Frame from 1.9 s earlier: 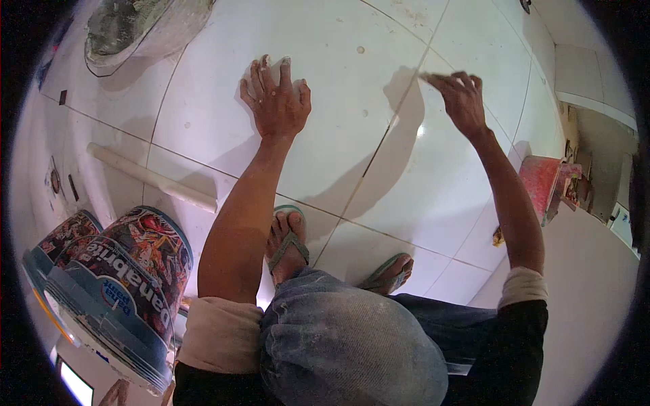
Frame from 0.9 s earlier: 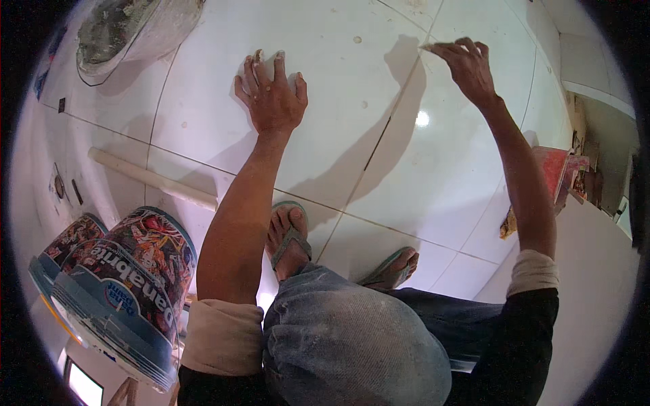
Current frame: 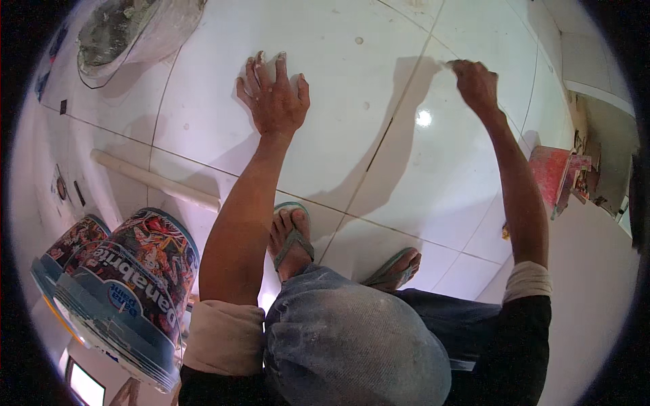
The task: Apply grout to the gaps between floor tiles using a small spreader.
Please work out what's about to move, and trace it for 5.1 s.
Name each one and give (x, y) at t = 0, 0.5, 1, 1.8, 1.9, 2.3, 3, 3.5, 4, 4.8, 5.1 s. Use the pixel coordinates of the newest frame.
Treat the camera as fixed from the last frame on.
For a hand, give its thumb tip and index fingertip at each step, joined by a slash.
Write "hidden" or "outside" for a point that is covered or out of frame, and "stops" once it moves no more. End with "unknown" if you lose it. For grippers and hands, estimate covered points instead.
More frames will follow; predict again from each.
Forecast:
small grout spreader: (447, 65) (398, 128) (399, 134) (398, 137) (406, 151) (392, 117) (385, 117) (387, 113) (404, 121) (394, 116) (406, 118)
right hand: (455, 72)/(448, 69) (419, 158)/(402, 139) (420, 148)/(404, 138) (418, 162)/(402, 142) (425, 167)/(408, 148) (409, 133)/(397, 122) (411, 140)/(390, 121) (416, 128)/(394, 115) (431, 132)/(405, 122) (421, 130)/(397, 118) (430, 130)/(407, 119)

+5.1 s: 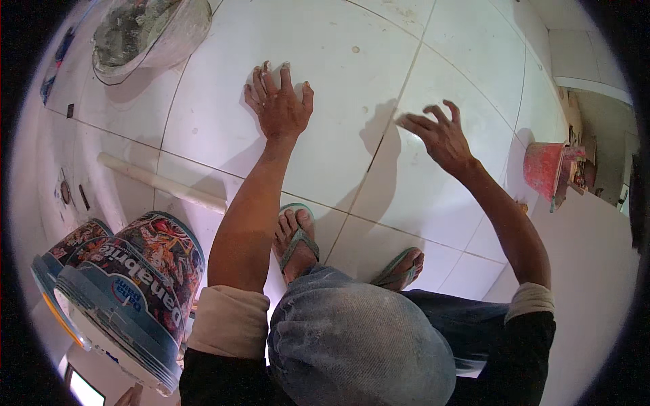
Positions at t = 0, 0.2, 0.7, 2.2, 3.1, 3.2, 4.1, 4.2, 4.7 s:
small grout spreader: (401, 121) (398, 120) (404, 88) (384, 136) (383, 151) (390, 167) (403, 159) (411, 139) (411, 97)
grey-white grout bucket: (148, 32) (148, 32) (148, 32) (148, 32) (148, 32) (148, 32) (148, 32) (148, 32) (158, 16)
left hand: (305, 84)/(286, 65) (304, 86)/(286, 66) (305, 84)/(286, 65) (304, 85)/(287, 66) (304, 85)/(288, 66) (302, 85)/(285, 66) (258, 71)/(242, 61) (179, 72)/(181, 69) (139, 53)/(135, 56)
right hand: (425, 131)/(402, 121) (422, 130)/(400, 121) (425, 99)/(407, 91) (412, 154)/(390, 138) (406, 166)/(383, 149) (410, 177)/(388, 160) (420, 165)/(403, 155) (429, 152)/(417, 141) (426, 100)/(423, 97)

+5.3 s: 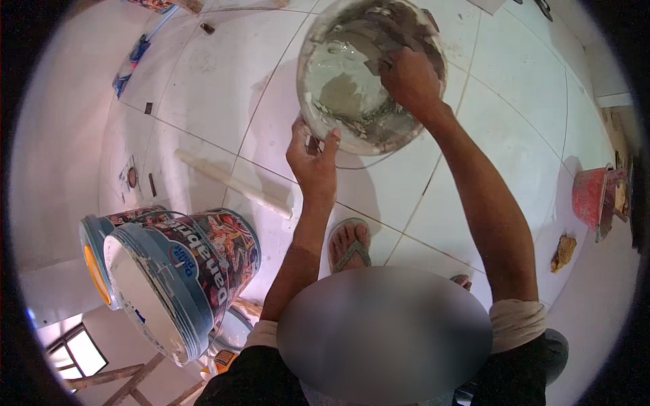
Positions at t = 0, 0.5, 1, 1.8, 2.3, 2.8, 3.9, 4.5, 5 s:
small grout spreader: (377, 66) (392, 70) (391, 65) (461, 44) (445, 171) (445, 151) (437, 186) (433, 171) (433, 193)
grey-white grout bucket: (372, 75) (387, 84) (377, 76) (331, 49) (340, 65) (340, 65) hidden hidden hidden
left hand: (335, 132)/(316, 112) (365, 143)/(344, 117) (353, 126)/(331, 105) (293, 82)/(291, 81) (377, 220)/(377, 224) (372, 303)/(373, 288) (343, 275)/(340, 261) stops
right hand: (382, 65)/(390, 64) (389, 76)/(397, 73) (405, 63)/(405, 68) (491, 46)/(474, 48) (457, 179)/(452, 175) (454, 164)/(448, 156) (448, 193)/(441, 187) (454, 184)/(437, 172) (452, 204)/(434, 197)

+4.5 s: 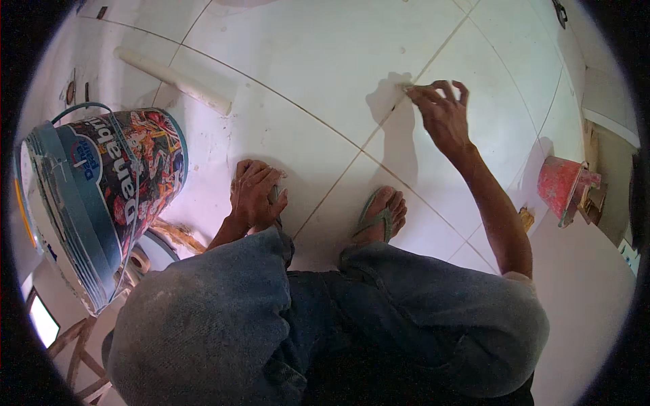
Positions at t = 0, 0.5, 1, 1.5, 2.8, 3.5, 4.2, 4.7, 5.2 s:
small grout spreader: (408, 89) (403, 114) (399, 102) (399, 111) (402, 96) (408, 105) (409, 113) (427, 92) (423, 77)
right hand: (429, 110)/(413, 92) (423, 131)/(404, 119) (417, 125)/(399, 105) (420, 122)/(403, 115) (425, 109)/(403, 98) (431, 123)/(408, 107) (426, 118)/(417, 110) (445, 105)/(427, 90) (441, 86)/(423, 78)

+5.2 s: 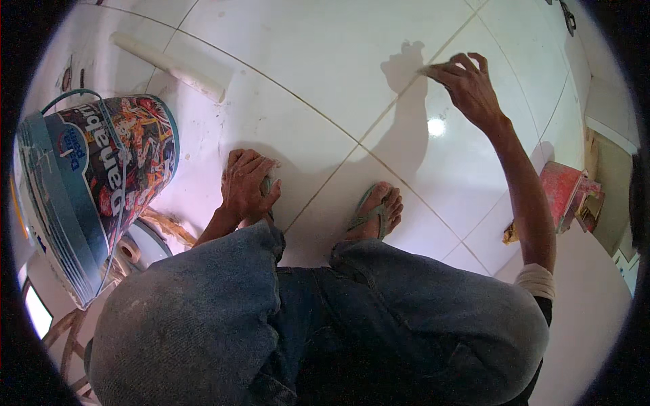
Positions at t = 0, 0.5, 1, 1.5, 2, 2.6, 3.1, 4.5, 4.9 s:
small grout spreader: (427, 71) (424, 67) (431, 61) (443, 77) (443, 77) (431, 47) (416, 73) (421, 100) (418, 108)
right hand: (446, 82)/(427, 73) (448, 86)/(429, 71) (457, 71)/(435, 61) (461, 90)/(443, 75) (462, 76)/(444, 66) (453, 59)/(436, 46) (443, 95)/(423, 75) (435, 115)/(419, 97) (436, 130)/(419, 108)

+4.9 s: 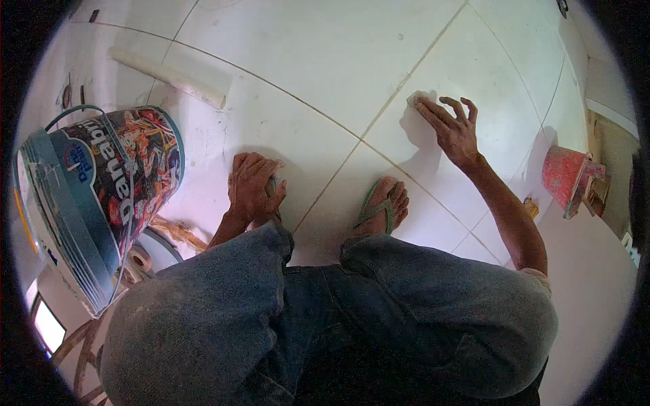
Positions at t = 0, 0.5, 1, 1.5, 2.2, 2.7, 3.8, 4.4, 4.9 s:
small grout spreader: (417, 100) (412, 98) (417, 76) (350, 136) (365, 116) (380, 82) outside outside outside
left hand: (281, 183)/(277, 164) (279, 180)/(276, 161) (280, 183)/(277, 164) (283, 183)/(279, 164) (277, 97)/(273, 86) outside (323, 16)/outside (311, 8)/outside (313, 8)/outside
right hand: (437, 121)/(418, 100) (437, 111)/(414, 94) (439, 92)/(420, 80) (357, 164)/(347, 141) (373, 120)/(372, 117) (397, 89)/(389, 96) outside outside outside

